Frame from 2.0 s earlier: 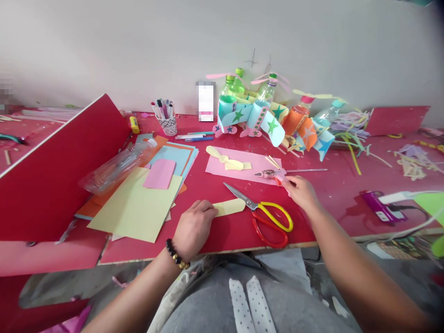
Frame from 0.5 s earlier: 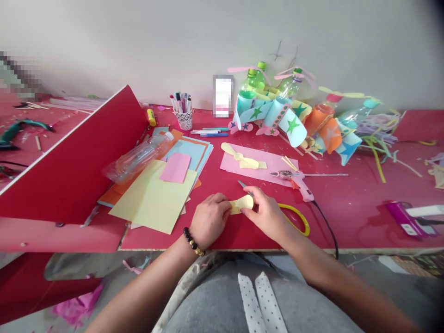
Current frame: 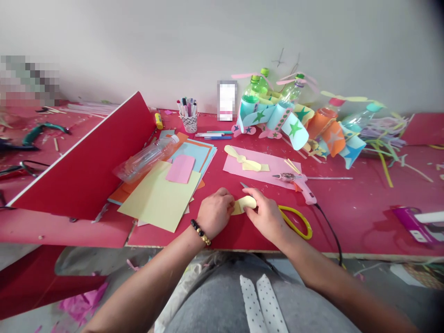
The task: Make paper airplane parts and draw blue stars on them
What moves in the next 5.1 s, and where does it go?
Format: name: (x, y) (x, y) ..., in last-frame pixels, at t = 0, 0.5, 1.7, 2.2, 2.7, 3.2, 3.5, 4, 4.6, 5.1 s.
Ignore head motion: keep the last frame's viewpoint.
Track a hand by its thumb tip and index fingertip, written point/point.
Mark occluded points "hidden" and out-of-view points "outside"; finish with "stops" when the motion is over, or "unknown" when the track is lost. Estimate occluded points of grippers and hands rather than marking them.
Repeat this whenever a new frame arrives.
yellow paper wing with rounded ends: (242, 204) (241, 206) (267, 169) (266, 171) (265, 172) (267, 176) (267, 185) stops
left hand: (230, 207)/(233, 206) (234, 207)/(233, 205) (272, 170)/(261, 175) (271, 173)/(260, 177) (268, 174)/(259, 178) (269, 179)/(258, 181) stops
right hand: (249, 206)/(242, 190) (250, 204)/(244, 188) (270, 171)/(271, 176) (268, 174)/(268, 175) (267, 175)/(267, 175) (271, 175)/(267, 168) (270, 176)/(266, 172) (271, 176)/(266, 172) (273, 178)/(265, 174) (273, 178)/(266, 176)

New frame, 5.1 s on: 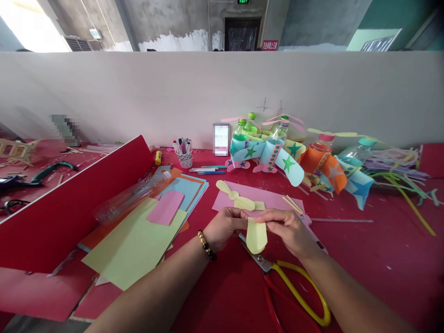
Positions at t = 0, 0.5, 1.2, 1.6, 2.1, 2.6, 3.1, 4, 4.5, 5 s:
yellow paper wing with rounded ends: (257, 235) (256, 235) (257, 235) (256, 234) (256, 234) (256, 236) (256, 240) (256, 216) stops
left hand: (257, 224)/(250, 225) (256, 224)/(249, 225) (255, 223)/(249, 225) (252, 216)/(246, 224) (255, 217)/(252, 224) (258, 219)/(254, 225) (259, 221)/(254, 227) (254, 215)/(247, 222) stops
right hand: (264, 223)/(255, 221) (264, 223)/(254, 223) (265, 222)/(256, 223) (266, 223)/(255, 222) (266, 220)/(256, 215) (259, 218)/(267, 231) (258, 221)/(268, 234) (266, 210)/(268, 220) (264, 212)/(268, 224) (267, 210)/(268, 226)

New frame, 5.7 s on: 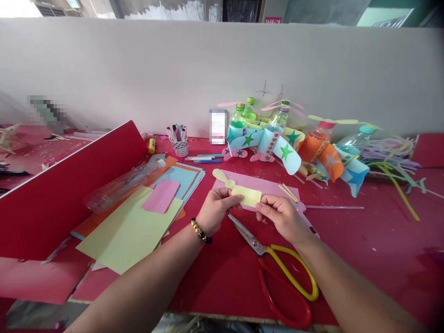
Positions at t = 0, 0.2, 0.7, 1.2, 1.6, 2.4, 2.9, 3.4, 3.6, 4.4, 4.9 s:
yellow paper wing with rounded ends: (247, 196) (249, 197) (249, 197) (248, 201) (252, 206) (252, 209) (254, 215) (254, 223) (254, 221) (257, 224) (263, 215)
left hand: (245, 196)/(238, 204) (247, 197)/(238, 205) (244, 191)/(240, 201) (249, 198)/(235, 203) (253, 205)/(236, 206) (241, 188)/(230, 200) (251, 199)/(246, 206) (254, 210)/(246, 215) (252, 207)/(246, 212) (254, 209)/(248, 214) (250, 201)/(246, 207)
right hand: (257, 203)/(262, 217) (258, 204)/(264, 218) (259, 198)/(262, 207) (262, 195)/(254, 205) (259, 199)/(252, 201) (258, 204)/(250, 199) (255, 203)/(250, 201) (255, 201)/(256, 207) (266, 192)/(268, 204) (252, 205)/(258, 216) (262, 197)/(267, 209)

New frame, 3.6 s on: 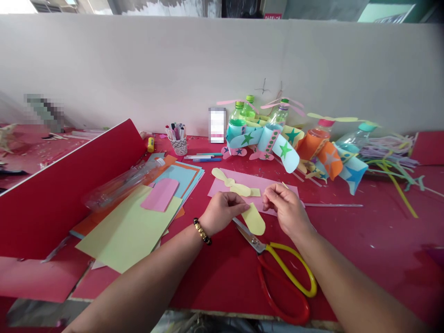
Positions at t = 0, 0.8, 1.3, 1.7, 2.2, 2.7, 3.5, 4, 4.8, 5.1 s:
yellow paper wing with rounded ends: (253, 219) (255, 222) (262, 214) (253, 215) (246, 197) (247, 197) (245, 199) (244, 197) (227, 186) (226, 184)
scissors with red and yellow handles: (267, 257) (267, 257) (267, 257) (267, 257) (267, 257) (267, 257) (267, 257) (267, 257) (267, 254) (249, 233)
left hand: (251, 205)/(245, 210) (252, 207)/(247, 212) (249, 199)/(245, 205) (249, 203)/(243, 208) (239, 190)/(235, 197) (240, 189)/(235, 196) (248, 201)/(243, 186) (250, 199)/(247, 199) (232, 185)/(230, 185) (230, 183)/(229, 184)
right hand: (265, 190)/(267, 202) (251, 203)/(257, 214) (261, 196)/(266, 207) (265, 189)/(264, 202) (253, 202)/(255, 213) (254, 199)/(256, 209) (251, 206)/(252, 211) (252, 204)/(253, 212) (291, 271)/(269, 249) (275, 243)/(268, 234)

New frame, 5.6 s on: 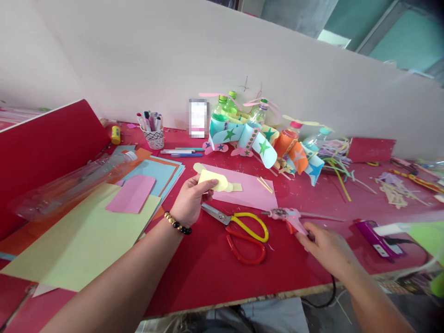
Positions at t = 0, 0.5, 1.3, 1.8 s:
yellow paper wing with rounded ends: (213, 181) (215, 183) (216, 185) (220, 186)
pink hot glue gun: (292, 218) (283, 183) (281, 188) (281, 188)
left hand: (219, 180)/(216, 182) (220, 182)/(219, 182) (224, 185)/(221, 185) (226, 187)/(221, 189)
right hand: (298, 232)/(303, 236) (285, 191)/(289, 195) (251, 239)/(243, 227) (255, 240)/(250, 230)

